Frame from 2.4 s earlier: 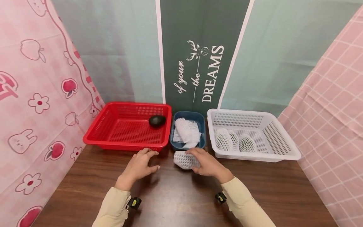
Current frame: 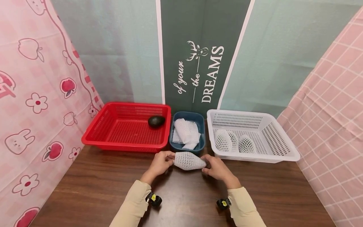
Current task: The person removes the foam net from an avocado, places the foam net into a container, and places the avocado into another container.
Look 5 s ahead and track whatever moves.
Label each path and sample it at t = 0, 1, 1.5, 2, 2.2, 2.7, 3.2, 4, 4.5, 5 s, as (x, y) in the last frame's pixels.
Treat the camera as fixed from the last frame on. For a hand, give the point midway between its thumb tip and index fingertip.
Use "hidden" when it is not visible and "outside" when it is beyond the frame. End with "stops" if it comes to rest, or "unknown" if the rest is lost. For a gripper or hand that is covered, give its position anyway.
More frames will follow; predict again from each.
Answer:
dark green avocado: (186, 161) (185, 163) (183, 163) (180, 163) (180, 163) stops
left hand: (178, 161) (181, 165) (181, 164) (181, 166) stops
right hand: (206, 167) (204, 164) (204, 164) (206, 165) (207, 166) (209, 166) (209, 167) (206, 165) (200, 166) (199, 168)

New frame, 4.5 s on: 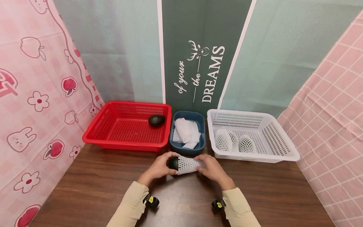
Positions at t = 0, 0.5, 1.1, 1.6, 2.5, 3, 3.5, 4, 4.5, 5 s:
dark green avocado: (178, 164) (178, 164) (176, 165) (170, 165) (163, 167) (158, 168) (154, 168) (150, 169) (145, 168) (142, 167)
white foam net sleeve: (189, 165) (187, 165) (189, 165) (195, 165) (194, 162) (192, 155) (198, 146) (201, 137) (198, 130) (197, 134)
left hand: (181, 166) (181, 167) (178, 167) (171, 168) (164, 169) (158, 172) (155, 172) (150, 172) (145, 171) (142, 170)
right hand: (200, 166) (199, 167) (203, 165) (209, 166) (209, 164) (207, 158) (208, 148) (211, 138) (209, 130) (206, 128)

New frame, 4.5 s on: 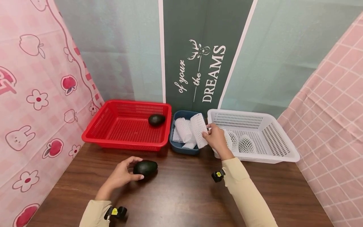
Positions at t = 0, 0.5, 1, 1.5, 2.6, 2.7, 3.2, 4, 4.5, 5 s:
dark green avocado: (145, 168) (142, 166) (144, 166) (142, 163) (147, 149) (147, 147) (147, 138) (128, 129) (113, 132) (113, 132)
left hand: (145, 171) (141, 170) (143, 170) (142, 165) (147, 151) (147, 148) (148, 139) (151, 133) (154, 138) (163, 141)
right hand: (209, 130) (207, 128) (205, 131) (199, 134) (185, 138) (183, 138) (178, 140) (176, 142) (176, 144) (186, 143)

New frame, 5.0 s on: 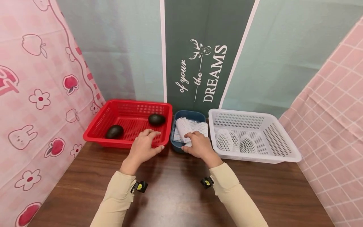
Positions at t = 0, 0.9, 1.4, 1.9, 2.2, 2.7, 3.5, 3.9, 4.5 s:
white foam net sleeve: (225, 140) (225, 140) (225, 140) (225, 140) (225, 140) (225, 140) (217, 138) stops
left hand: (164, 141) (179, 146) (185, 150) (190, 153) (193, 155) (195, 160) (196, 168) (195, 167) (194, 161)
right hand: (187, 143) (203, 143) (213, 141) (219, 139) (223, 138) (225, 138) (221, 142) (222, 144) (224, 141)

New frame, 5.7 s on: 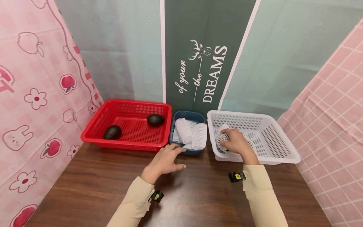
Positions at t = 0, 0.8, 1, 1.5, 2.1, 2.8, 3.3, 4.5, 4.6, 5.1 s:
dark green avocado: (223, 139) (218, 138) (215, 141) (203, 148) (191, 155) (185, 161) stops
white foam net sleeve: (223, 136) (218, 136) (215, 139) (203, 147) (189, 153) (183, 159) (181, 163) (183, 161) stops
left hand: (189, 160) (178, 164) (176, 164) (168, 167) (163, 167) (157, 168) (152, 168) (164, 167) (165, 166) (168, 162)
right hand: (227, 138) (222, 139) (218, 141) (207, 149) (195, 159) (191, 165) (190, 168) (193, 167) (194, 165) (199, 165)

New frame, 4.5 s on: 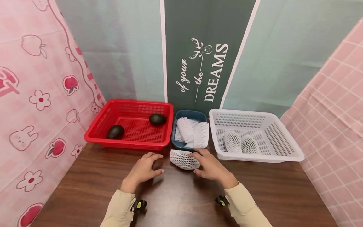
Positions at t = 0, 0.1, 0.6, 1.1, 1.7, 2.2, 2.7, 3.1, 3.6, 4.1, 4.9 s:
dark green avocado: (187, 160) (186, 160) (187, 161) (187, 161) (187, 162) (186, 162) (186, 162) (185, 162) (183, 162) (182, 162) (178, 163)
left hand: (166, 166) (167, 165) (170, 161) (170, 159) (176, 160) (179, 162) (178, 166) stops
right hand: (195, 166) (196, 164) (201, 164) (203, 162) (202, 163) (201, 163) (201, 162) (201, 163) (204, 164) (206, 164) (207, 166)

